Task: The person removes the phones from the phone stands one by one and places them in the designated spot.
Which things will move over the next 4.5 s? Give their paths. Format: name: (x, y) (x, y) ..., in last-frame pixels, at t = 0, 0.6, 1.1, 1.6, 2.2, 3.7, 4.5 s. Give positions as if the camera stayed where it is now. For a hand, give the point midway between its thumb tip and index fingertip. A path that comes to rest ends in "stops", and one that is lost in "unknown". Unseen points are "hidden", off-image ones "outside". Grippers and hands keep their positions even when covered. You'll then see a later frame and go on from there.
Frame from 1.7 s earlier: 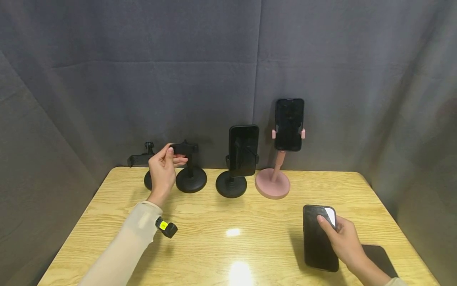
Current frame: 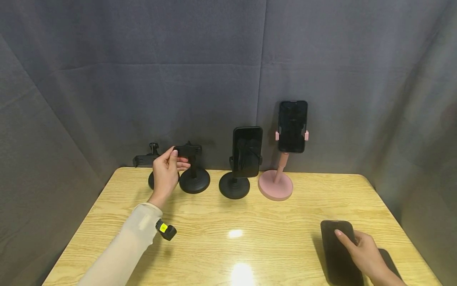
black smartphone: (341, 253) (346, 259) (350, 263) (351, 264) (354, 267) stops
right hand: (333, 224) (338, 234) (341, 240) (340, 244) (346, 250) (349, 254) (347, 254)

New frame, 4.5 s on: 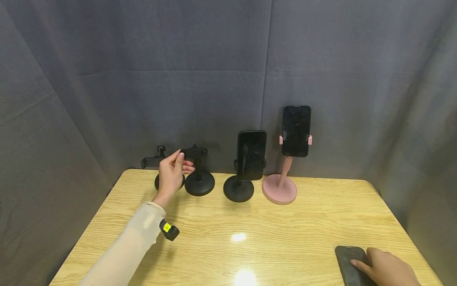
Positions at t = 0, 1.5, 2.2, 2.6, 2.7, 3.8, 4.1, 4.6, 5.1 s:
black smartphone: (356, 270) (366, 274) stops
left hand: (187, 149) (188, 156) (193, 173) (200, 179) (202, 180) (221, 184) (225, 181) (229, 173) (234, 161)
right hand: (351, 259) (354, 257) (343, 239) (323, 236) (319, 234) (280, 210) (274, 200) (269, 179) (266, 166)

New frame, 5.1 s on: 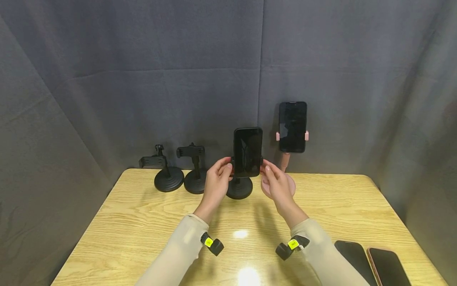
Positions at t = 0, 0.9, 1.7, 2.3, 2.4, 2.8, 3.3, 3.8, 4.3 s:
black smartphone in dark case: (248, 152) (247, 152) (247, 152) (246, 153) (246, 154) (246, 156) (247, 162) (247, 175) (247, 189)
black phone stand with round base: (239, 184) (239, 184) (238, 190) (239, 193) (239, 194) (238, 197) (237, 204) (237, 217) (238, 230)
left hand: (232, 159) (236, 157) (234, 156) (232, 157) (232, 158) (231, 161) (232, 168) (233, 179) (234, 192)
right hand: (264, 163) (258, 156) (257, 158) (258, 160) (258, 161) (259, 164) (259, 170) (259, 182) (258, 193)

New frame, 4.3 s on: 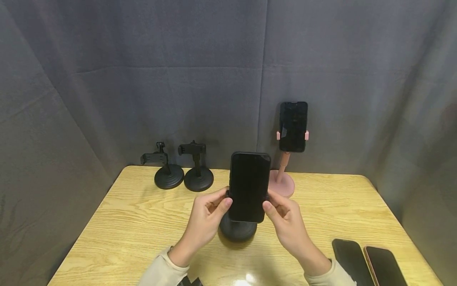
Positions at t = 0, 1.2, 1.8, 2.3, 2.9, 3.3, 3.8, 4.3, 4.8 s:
black smartphone in dark case: (248, 187) (245, 204) (246, 208) (247, 208) (246, 208) (246, 206) (246, 202) (246, 198) (245, 196)
black phone stand with round base: (239, 227) (236, 239) (236, 241) (235, 241) (235, 241) (236, 241) (236, 240) stops
left hand: (235, 189) (232, 205) (231, 208) (230, 208) (233, 209) (235, 210) (234, 208) (233, 200) (232, 200)
right hand: (259, 191) (253, 207) (255, 209) (256, 189) (243, 184) (244, 182) (245, 176) (243, 172) (242, 170)

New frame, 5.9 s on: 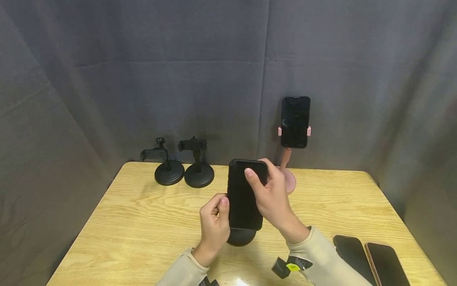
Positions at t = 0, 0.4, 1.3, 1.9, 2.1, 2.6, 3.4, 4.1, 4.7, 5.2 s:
right hand: (246, 169) (246, 170) (248, 171) (248, 169) (248, 168) (248, 167) (248, 165) (249, 162) stops

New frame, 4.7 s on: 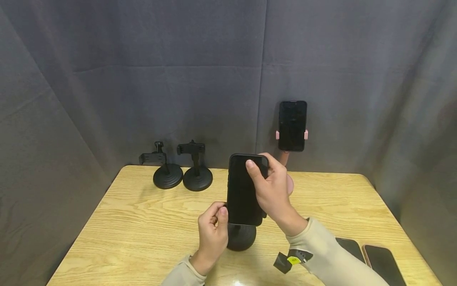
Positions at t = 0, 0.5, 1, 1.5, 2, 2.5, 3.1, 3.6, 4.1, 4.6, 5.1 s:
black smartphone in dark case: (246, 189) (247, 188) (247, 187) (248, 185) (249, 184) (250, 177) (281, 168) (294, 185) (297, 204) (295, 216) (295, 227)
right hand: (247, 164) (247, 163) (248, 160) (250, 159) (250, 158) (260, 146) (288, 139) (300, 158) (301, 174) (297, 186) (296, 196)

